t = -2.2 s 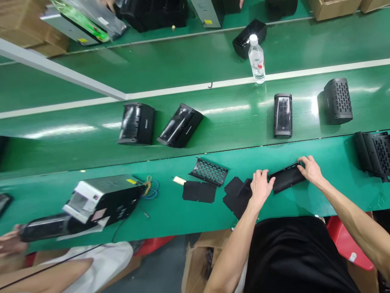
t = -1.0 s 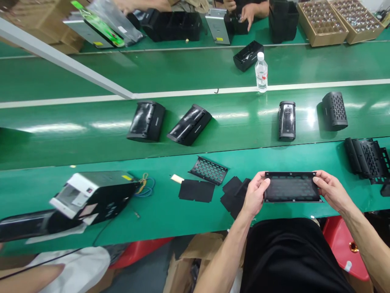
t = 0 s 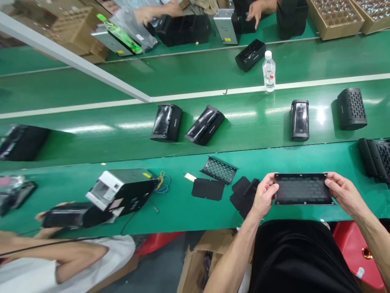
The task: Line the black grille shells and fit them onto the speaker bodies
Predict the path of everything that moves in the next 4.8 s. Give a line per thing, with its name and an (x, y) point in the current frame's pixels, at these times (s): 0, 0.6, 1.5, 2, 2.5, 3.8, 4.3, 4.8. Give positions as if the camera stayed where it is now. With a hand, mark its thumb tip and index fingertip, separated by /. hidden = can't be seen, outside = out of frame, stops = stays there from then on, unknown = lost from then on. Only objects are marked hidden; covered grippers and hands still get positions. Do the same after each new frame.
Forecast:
black perforated grille shell: (303, 189) (302, 189) (301, 205) (275, 185) (271, 170) (302, 147) (318, 158) (320, 164)
black fabric liner: (303, 190) (301, 189) (298, 201) (267, 182) (256, 173) hidden hidden hidden
black speaker body: (299, 120) (299, 120) (299, 120) (291, 119) (287, 119) (297, 147) (316, 156) (323, 153)
left hand: (280, 184)/(281, 176) (280, 184)/(280, 176) (293, 177)/(306, 191) (256, 167)/(281, 168) (239, 165)/(268, 160) (275, 158)/(286, 141) (268, 167)/(269, 120) (285, 158)/(304, 155)
right hand: (324, 180)/(324, 179) (323, 177)/(323, 178) (313, 168)/(309, 169) unknown

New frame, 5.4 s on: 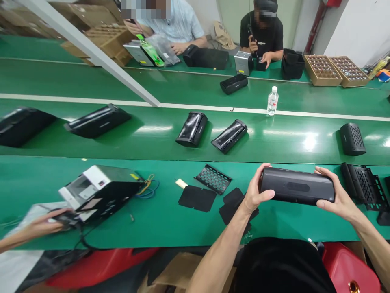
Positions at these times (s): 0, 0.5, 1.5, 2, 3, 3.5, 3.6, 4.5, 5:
black perforated grille shell: (297, 198) (294, 203) (322, 138) stops
black speaker body: (297, 185) (295, 194) (321, 139) stops
black perforated grille shell: (213, 179) (213, 179) (213, 179) (213, 179) (213, 179) (213, 179) (213, 179) (213, 179) (283, 197)
black fabric liner: hidden (240, 203) (240, 203) (239, 207) (251, 192) (297, 188) (297, 189) (304, 194) (287, 191)
left hand: (274, 192)/(270, 165) (277, 184)/(275, 172) (226, 199)/(226, 202) (238, 206)/(239, 211) (240, 214)/(233, 209) (218, 201)/(219, 206) (212, 192)/(213, 200) (280, 192)/(283, 196) (273, 188)/(274, 188)
right hand: (315, 200)/(319, 168) (314, 192)/(311, 187) (318, 148)/(318, 151) (250, 217)/(252, 220) (269, 183)/(276, 189) (310, 184)/(313, 185) unknown

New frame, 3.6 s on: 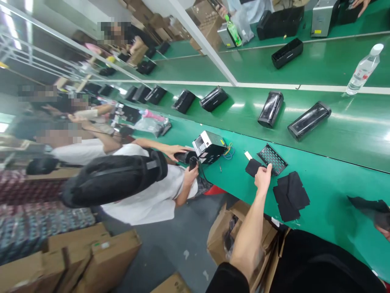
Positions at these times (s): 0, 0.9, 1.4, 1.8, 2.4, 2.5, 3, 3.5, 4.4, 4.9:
black perforated grille shell: (272, 160) (272, 160) (344, 199) (340, 197) (368, 211) (367, 213) (367, 219) (368, 222) (367, 221) (366, 218)
black fabric liner: (379, 207) outside (357, 200) (353, 195) outside outside outside outside outside outside
left hand: (270, 167)/(269, 173) (346, 198)/(346, 201) (332, 186)/(334, 186) (329, 180)/(329, 175) (350, 193)/(336, 183) (350, 193)/(336, 184) (343, 195)/(334, 186) (350, 207)/(339, 189) (345, 204)/(337, 188) (341, 202)/(335, 186)

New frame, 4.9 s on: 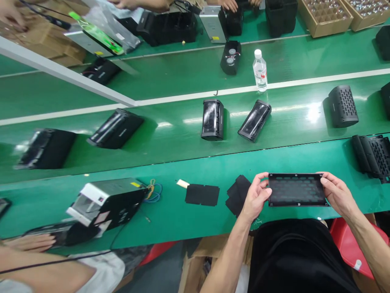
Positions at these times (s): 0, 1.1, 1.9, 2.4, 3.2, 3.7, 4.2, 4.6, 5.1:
black perforated grille shell: (296, 190) (287, 191) (258, 184) (223, 186) (269, 182) (293, 182) (274, 188) (283, 205) (303, 200)
black fabric liner: (296, 190) (290, 194) (267, 187) (239, 182) (279, 169) hidden hidden hidden hidden
black speaker body: (255, 120) (255, 120) (255, 120) (259, 121) (288, 193) (280, 197) (271, 184) (281, 199) (304, 182)
left hand: (272, 189)/(269, 175) (272, 171)/(283, 181) (247, 184)/(263, 174) (221, 175)/(247, 173) (263, 162)/(291, 158) (274, 165)/(303, 162) (271, 168)/(278, 150) (266, 175)/(263, 138) (272, 167)/(289, 154)
right hand: (321, 178)/(317, 176) (310, 174)/(305, 173) (288, 135)/(290, 140) (265, 115)/(269, 119) (305, 187)/(316, 142) (294, 187)/(305, 145) unknown

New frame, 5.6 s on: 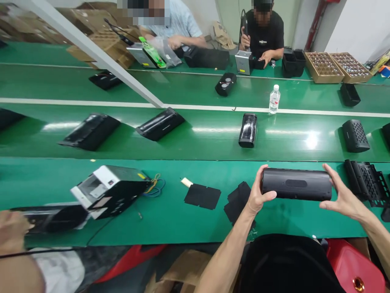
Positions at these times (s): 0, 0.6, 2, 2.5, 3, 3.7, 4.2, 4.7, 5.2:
black perforated grille shell: (297, 196) (296, 197) (310, 133) (328, 132) stops
black speaker body: (297, 184) (294, 189) (309, 137) (322, 135) stops
black fabric liner: hidden hidden hidden hidden hidden (252, 202) (250, 210) (257, 204) (287, 206)
black fabric liner: hidden hidden hidden (248, 202) (255, 197) (289, 188) (289, 201) (279, 203) (295, 203)
left hand: (277, 193)/(269, 165) (274, 190)/(268, 167) (246, 171)/(246, 172) (239, 206)/(235, 204) (252, 203)/(253, 211) (248, 203)/(246, 214) (250, 199)/(248, 209) (259, 189)/(255, 204) (290, 199)/(286, 205)
right hand: (313, 201)/(318, 166) (317, 203)/(319, 176) (320, 136)/(312, 144) (251, 210)/(256, 211) (258, 200)/(265, 205) (299, 179)/(301, 187) (294, 186)/(294, 195) (287, 194)/(290, 198) (301, 200)/(305, 206)

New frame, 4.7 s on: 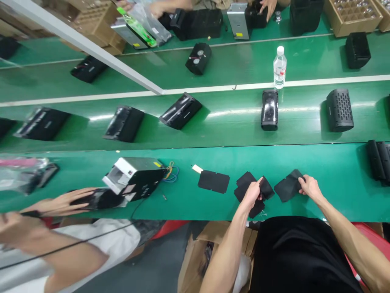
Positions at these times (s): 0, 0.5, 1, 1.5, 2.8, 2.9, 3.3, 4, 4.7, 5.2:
black perforated grille shell: hidden (389, 159) (386, 156) (387, 161) (311, 157) (311, 157) (309, 161) (309, 160) (309, 169) (309, 170)
black fabric liner: (265, 189) (297, 190) (296, 188) (295, 189) (304, 184) (305, 176) (308, 165) (308, 162) (308, 171) (308, 171)
black fabric liner: (289, 186) (314, 183) (300, 184) stops
left hand: (266, 175)/(263, 188) (300, 185)/(295, 190) (300, 183)/(293, 189) (298, 182)/(290, 188) (311, 175)/(303, 179) (307, 171)/(303, 171) (299, 156)/(298, 156) (296, 150)/(294, 150) (297, 159)/(289, 157) (300, 159)/(291, 156)
right hand: (297, 178)/(300, 182) (312, 184)/(316, 190) (380, 173)/(382, 172) (386, 183)/(386, 183) (308, 180)/(308, 184) (314, 172)/(314, 178) (317, 162)/(320, 167) (323, 156)/(324, 162) (321, 164)/(321, 163) (323, 163)/(323, 163)

